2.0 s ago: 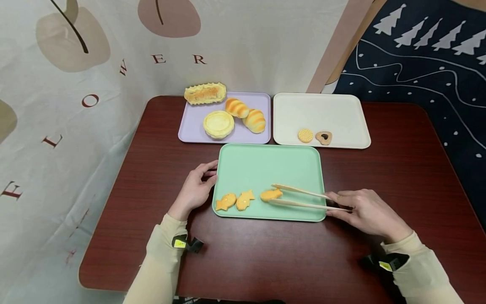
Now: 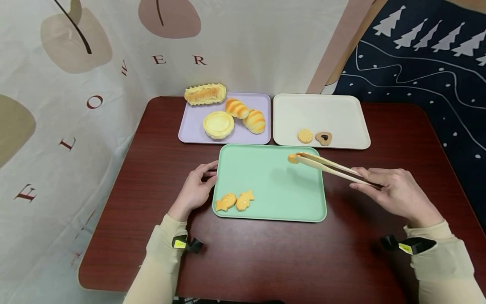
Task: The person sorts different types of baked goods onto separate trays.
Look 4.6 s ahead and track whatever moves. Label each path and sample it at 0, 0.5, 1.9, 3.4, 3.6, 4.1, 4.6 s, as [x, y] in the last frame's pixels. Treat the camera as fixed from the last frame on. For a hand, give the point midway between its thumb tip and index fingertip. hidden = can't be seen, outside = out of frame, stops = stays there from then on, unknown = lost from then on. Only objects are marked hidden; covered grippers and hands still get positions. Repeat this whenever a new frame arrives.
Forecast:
cream-colored tongs: [337, 170] [343, 155] [348, 130] [286, 196] [282, 198] [277, 201] [281, 199]
orange fish-shaped cookie: [295, 158] [301, 144] [309, 120] stops
right hand: [348, 181] [353, 166] [355, 140] [294, 200] [290, 201] [287, 204] [290, 202]

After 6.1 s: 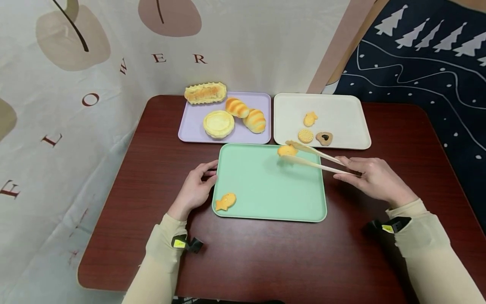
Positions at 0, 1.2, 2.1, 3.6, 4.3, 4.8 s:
cream-colored tongs: [322, 161] [359, 137] [367, 135] [338, 148] [302, 171] [277, 189]
orange fish-shaped cookie: [287, 151] [330, 121] [327, 125] stops
right hand: [331, 169] [367, 146] [374, 145] [346, 157] [310, 179] [286, 193]

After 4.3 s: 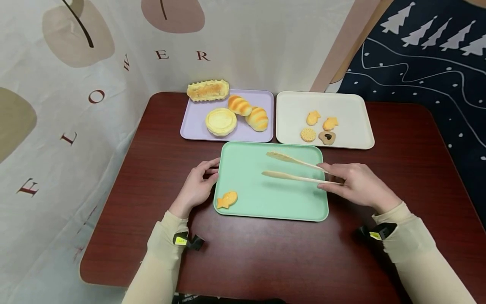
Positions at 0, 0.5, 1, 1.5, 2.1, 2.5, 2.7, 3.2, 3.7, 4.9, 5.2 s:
cream-colored tongs: [304, 171] [279, 188] [268, 193] [263, 195] [265, 195] [268, 193] [271, 189] [283, 174] [294, 162] [311, 139] [315, 136]
orange fish-shaped cookie: [228, 199] [228, 199] [228, 199] [228, 199] [229, 199] [232, 195] [235, 191] [246, 173] [259, 156] [283, 128] [287, 124]
right hand: [312, 178] [288, 192] [277, 195] [272, 197] [274, 197] [279, 194] [282, 192] [294, 180] [305, 169] [324, 147] [326, 144]

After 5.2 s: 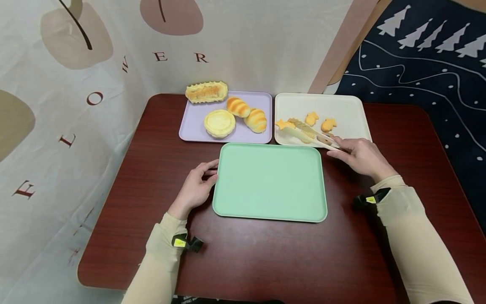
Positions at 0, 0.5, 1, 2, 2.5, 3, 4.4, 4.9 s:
cream-colored tongs: [314, 137] [315, 134] [317, 133] [319, 133] [330, 142] [347, 155] [367, 181] [366, 181]
right hand: [325, 145] [326, 142] [327, 141] [332, 143] [339, 151] [356, 165] [379, 192] [376, 193]

